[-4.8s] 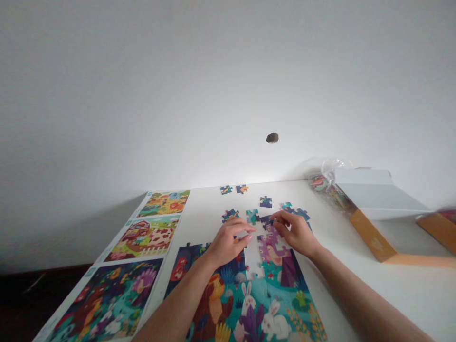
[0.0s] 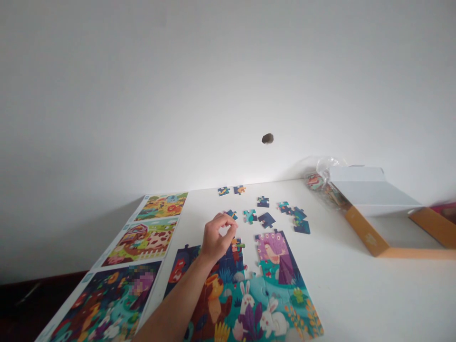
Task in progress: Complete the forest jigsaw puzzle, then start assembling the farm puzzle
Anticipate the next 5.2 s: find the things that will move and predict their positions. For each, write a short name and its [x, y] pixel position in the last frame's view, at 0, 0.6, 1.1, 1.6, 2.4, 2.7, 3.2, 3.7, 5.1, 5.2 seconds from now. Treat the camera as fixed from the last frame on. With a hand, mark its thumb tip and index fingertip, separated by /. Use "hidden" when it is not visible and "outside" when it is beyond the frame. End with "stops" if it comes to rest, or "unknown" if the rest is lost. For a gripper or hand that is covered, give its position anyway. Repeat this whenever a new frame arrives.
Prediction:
blue jigsaw piece with pink tab: [230, 215] [230, 215] [230, 215] [230, 219] [249, 228] [250, 229] [250, 229] [251, 229] [233, 212] [232, 212]
left hand: [235, 226]/[236, 232] [232, 224]/[234, 230] [228, 220]/[230, 217] [230, 224]/[230, 214] [242, 224]/[244, 227] [241, 222]/[241, 232] [242, 224]/[241, 232] [242, 225]/[238, 234] [225, 217]/[226, 213] [226, 217]/[225, 212]

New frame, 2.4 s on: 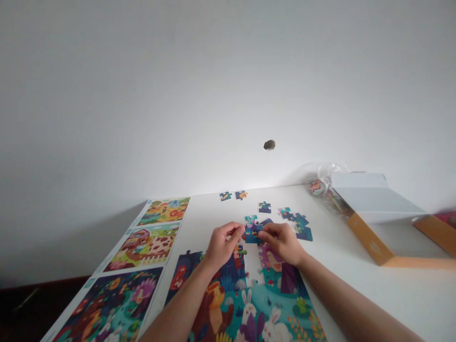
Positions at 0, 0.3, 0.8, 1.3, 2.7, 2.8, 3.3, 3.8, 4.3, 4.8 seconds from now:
blue jigsaw piece with pink tab: [252, 234] [252, 235] [252, 235] [253, 235] [235, 218] stops
navy and teal flowered jigsaw piece: [286, 214] [286, 214] [286, 214] [286, 214] [286, 209] [287, 207] [266, 222] [258, 232] [254, 235] [250, 241]
left hand: [244, 229]/[246, 233] [244, 228]/[243, 238] [244, 230]/[243, 238] [244, 230]/[240, 240] [228, 223]/[228, 218] [228, 222]/[227, 217] [248, 236]/[249, 218] [245, 242]/[251, 243] [246, 236]/[249, 229] [245, 231]/[250, 231]
right hand: [259, 233]/[266, 243] [259, 234]/[267, 246] [259, 236]/[271, 246] [261, 236]/[271, 246] [287, 212]/[287, 205] [289, 209]/[287, 207] [274, 218]/[268, 214] [255, 246]/[253, 218] [261, 230]/[260, 228] [259, 239]/[272, 249]

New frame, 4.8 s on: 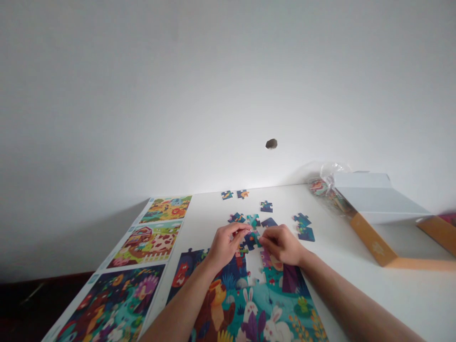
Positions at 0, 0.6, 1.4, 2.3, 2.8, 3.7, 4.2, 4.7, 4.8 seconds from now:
navy and teal flowered jigsaw piece: [252, 239] [257, 231] [254, 245] [252, 270] [254, 265] [282, 205] [283, 212] stops
left hand: [246, 230]/[252, 230] [246, 235]/[251, 223] [247, 233]/[245, 243] [248, 235]/[244, 249] [246, 232]/[249, 238] [234, 229]/[235, 222] stops
right hand: [261, 237]/[274, 248] [265, 229]/[273, 244] [264, 243]/[255, 234] [267, 265]/[263, 264] [269, 259]/[268, 259] [291, 206]/[292, 208] [302, 207]/[304, 207] [295, 218]/[303, 214] [295, 216]/[299, 211]

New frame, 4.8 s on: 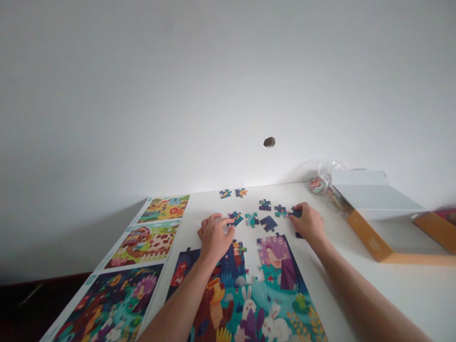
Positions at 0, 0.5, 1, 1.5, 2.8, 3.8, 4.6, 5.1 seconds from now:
dark blue and teal jigsaw piece: [296, 213] [254, 236] [253, 263] [253, 263] [252, 263] [251, 261] [254, 265] [283, 220]
left hand: [231, 226]/[233, 221] [250, 239]/[255, 225] [251, 250]/[252, 253] [252, 255]/[254, 255] [254, 254]/[254, 259] [247, 245]/[257, 242] [239, 232]/[253, 229] [228, 227]/[234, 216]
right hand: [293, 214]/[297, 209] [260, 234]/[258, 229] [259, 258]/[260, 256] [262, 260]/[264, 256] [261, 261]/[264, 260] [255, 271]/[254, 255] [256, 284]/[256, 260] [287, 213]/[288, 215]

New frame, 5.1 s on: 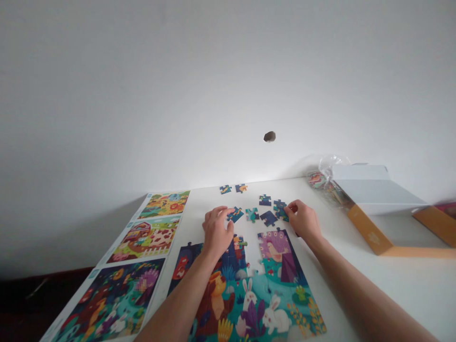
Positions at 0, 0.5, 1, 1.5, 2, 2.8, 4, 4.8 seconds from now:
orange and navy jigsaw piece: [241, 188] [241, 188] [241, 188] [241, 188] [241, 188] [241, 188] [241, 188] [245, 199]
left hand: [228, 222]/[235, 211] [232, 223]/[234, 210] [234, 225]/[239, 212] [233, 227]/[237, 208] [238, 221]/[242, 214] [234, 215]/[231, 213] [198, 210]/[194, 228] [196, 210]/[193, 227]
right hand: [288, 208]/[288, 210] [286, 208]/[288, 207] [282, 210]/[283, 205] [277, 213]/[275, 209] [265, 225]/[261, 217] [266, 225]/[260, 217] [261, 217]/[254, 210] [243, 202]/[248, 193]

